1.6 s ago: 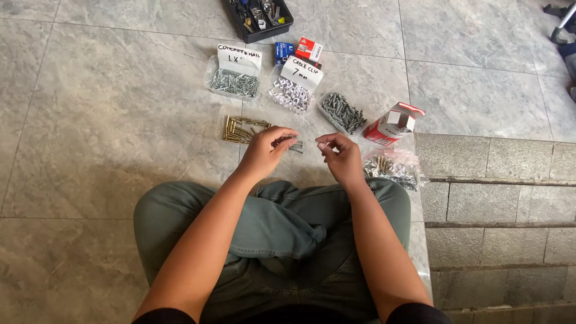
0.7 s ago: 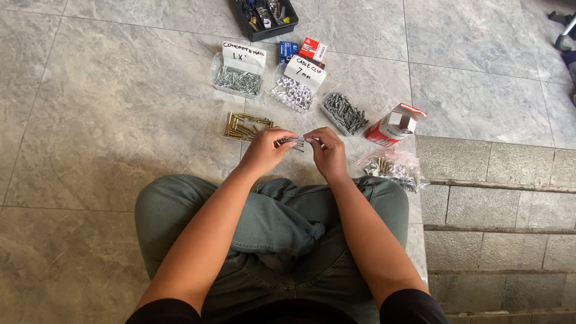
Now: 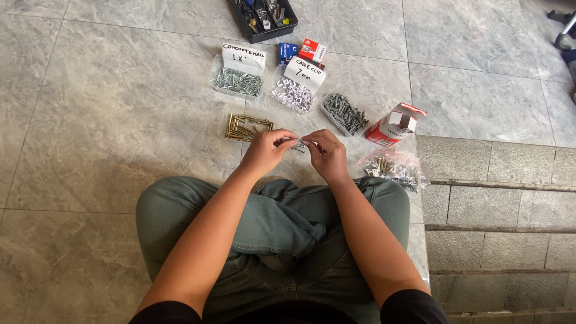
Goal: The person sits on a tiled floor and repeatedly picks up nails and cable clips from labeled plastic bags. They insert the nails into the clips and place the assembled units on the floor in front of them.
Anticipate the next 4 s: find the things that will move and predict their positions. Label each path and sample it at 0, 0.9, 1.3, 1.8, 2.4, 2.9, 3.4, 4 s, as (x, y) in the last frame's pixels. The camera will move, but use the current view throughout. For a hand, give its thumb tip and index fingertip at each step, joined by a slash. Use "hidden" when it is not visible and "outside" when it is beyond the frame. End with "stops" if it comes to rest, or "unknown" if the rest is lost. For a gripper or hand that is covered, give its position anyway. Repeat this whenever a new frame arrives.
left hand: (294, 141)/(298, 137) (296, 140)/(299, 136) (296, 142)/(301, 137) (293, 138)/(292, 148) (294, 139)/(293, 149) (292, 137)/(292, 155) (290, 132)/(291, 152) (293, 138)/(292, 148)

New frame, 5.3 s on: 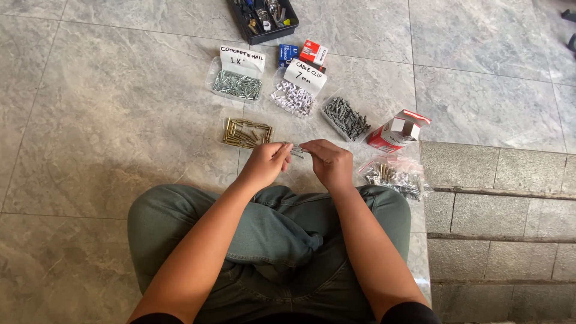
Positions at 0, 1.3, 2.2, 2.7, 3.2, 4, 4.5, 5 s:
gray plastic wall plug: hidden hidden hidden hidden hidden (279, 126) (268, 134) (267, 136)
left hand: (290, 146)/(289, 165) (287, 143)/(284, 135) (284, 134)/(281, 128) (293, 145)/(291, 138) (295, 147)/(293, 141) (275, 123)/(280, 113) (274, 127)/(285, 135) (274, 129)/(285, 139)
right hand: (308, 145)/(300, 147) (299, 163)/(303, 159) (319, 127)/(318, 120) (334, 118)/(335, 110) (337, 119)/(342, 111) (277, 129)/(276, 129) (350, 132)/(349, 131) (355, 134)/(352, 129)

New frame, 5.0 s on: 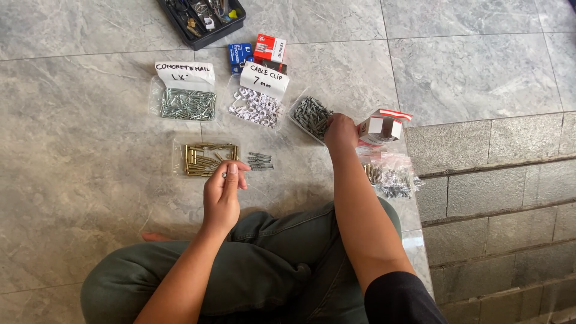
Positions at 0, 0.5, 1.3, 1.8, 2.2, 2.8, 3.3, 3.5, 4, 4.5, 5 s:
gray plastic wall plug: (224, 175) (235, 169) (251, 161) (247, 166) (252, 167) (254, 169) (254, 170) (254, 172) (257, 174) (252, 176) (254, 179)
small silver screw: hidden (294, 130) (281, 156) (272, 167) (268, 164) (263, 169) (261, 170) (262, 172) (265, 174) stops
left hand: (231, 166)/(247, 172) (236, 165)/(245, 167) (252, 166)/(254, 156) (250, 166)/(246, 160) (253, 167)/(251, 159) (253, 169)/(256, 164) (255, 170)/(256, 165) (256, 173)/(256, 166) (254, 176)/(240, 150) (257, 183)/(255, 175) (262, 185)/(255, 182)
right hand: (333, 132)/(329, 126) (303, 131)/(289, 131) (289, 154)/(290, 150) (276, 167)/(281, 164) (272, 164)/(270, 160) (265, 170)/(262, 169) (263, 170)/(260, 170) (265, 173)/(261, 173) (265, 171)/(263, 171) (269, 170)/(265, 174) (271, 172)/(267, 178)

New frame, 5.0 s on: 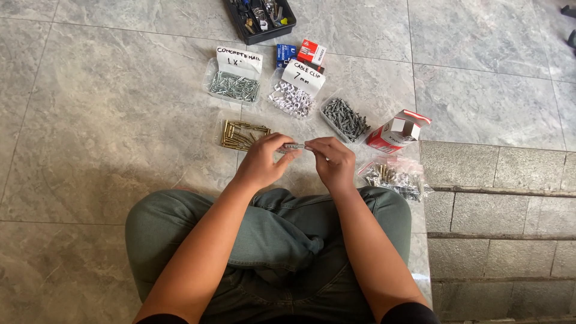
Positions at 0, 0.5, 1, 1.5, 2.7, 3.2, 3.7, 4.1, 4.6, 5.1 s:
gray plastic wall plug: (293, 146) (293, 148) (293, 145) (296, 148) (299, 149) (319, 146) stops
small silver screw: (304, 147) (302, 148) (302, 146) (304, 149) (308, 149) (327, 147) (324, 150) (325, 151) stops
left hand: (301, 151)/(294, 149) (299, 150)/(293, 151) (295, 146)/(293, 148) (295, 144)/(290, 156) (299, 150)/(291, 155) (293, 158)/(292, 155) (290, 163)/(290, 162) (294, 153)/(298, 146) (333, 120)/(340, 118) (330, 121)/(332, 125)
right hand: (308, 143)/(305, 146) (305, 146)/(304, 148) (306, 145)/(305, 145) (309, 144)/(307, 157) (309, 145)/(309, 158) (324, 148)/(325, 147) (323, 150)/(324, 150) (295, 157)/(295, 160) (289, 161)/(290, 154) (292, 159)/(293, 154)

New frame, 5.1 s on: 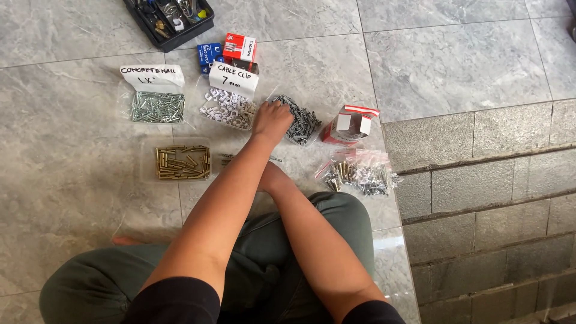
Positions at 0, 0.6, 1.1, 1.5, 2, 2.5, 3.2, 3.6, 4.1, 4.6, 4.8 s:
gray plastic wall plug: hidden hidden (184, 167) (194, 169) (199, 172) (202, 172) (205, 173) (206, 173) (206, 174) (202, 173) (197, 170)
small silver screw: hidden hidden hidden hidden hidden hidden hidden hidden hidden (283, 116) (264, 133)
left hand: (280, 120)/(282, 124) (211, 163)/(219, 147) (182, 174)/(192, 156) (191, 175)/(202, 160) (199, 177)/(207, 163) (200, 178)/(209, 163) (203, 179)/(213, 165) (204, 179)/(213, 165) (203, 180)/(213, 167) (197, 182)/(206, 168) (201, 177)/(202, 166)
right hand: (234, 181)/(240, 171) (228, 181)/(235, 180) (290, 115)/(288, 110) (283, 123)/(284, 117) (287, 121)/(284, 116) (294, 116)/(293, 112) (298, 118)/(292, 113) (289, 131)/(288, 122) (287, 126)/(287, 123) (283, 121)/(284, 116) (266, 137)/(266, 133)

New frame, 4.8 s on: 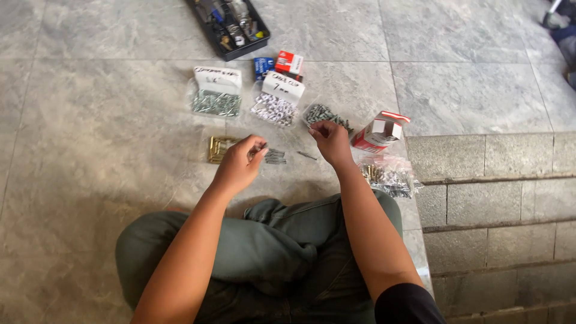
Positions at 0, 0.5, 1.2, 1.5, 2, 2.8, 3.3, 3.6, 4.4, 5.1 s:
gray plastic wall plug: (262, 147) (255, 147) (268, 147) (268, 147) (270, 148) (270, 151) (274, 153) stops
small silver screw: (311, 128) (286, 156) (282, 148) (282, 148) (281, 149) (282, 151) (282, 154) (281, 153) (286, 150) (286, 150)
left hand: (265, 152)/(266, 144) (267, 149)/(266, 145) (271, 149)/(271, 143) (271, 148)/(272, 143) (272, 147)/(274, 145) (275, 155)/(276, 145) (274, 154)/(275, 150) (272, 148)/(272, 164) (280, 155)/(273, 151) (279, 151)/(277, 158)
right hand: (312, 131)/(312, 128) (289, 160)/(288, 158) (284, 149)/(282, 146) (284, 149)/(282, 146) (282, 151)/(280, 148) (286, 151)/(283, 151) (286, 151)/(282, 155) (285, 150)/(280, 154) (287, 147)/(284, 149) (289, 147)/(287, 152)

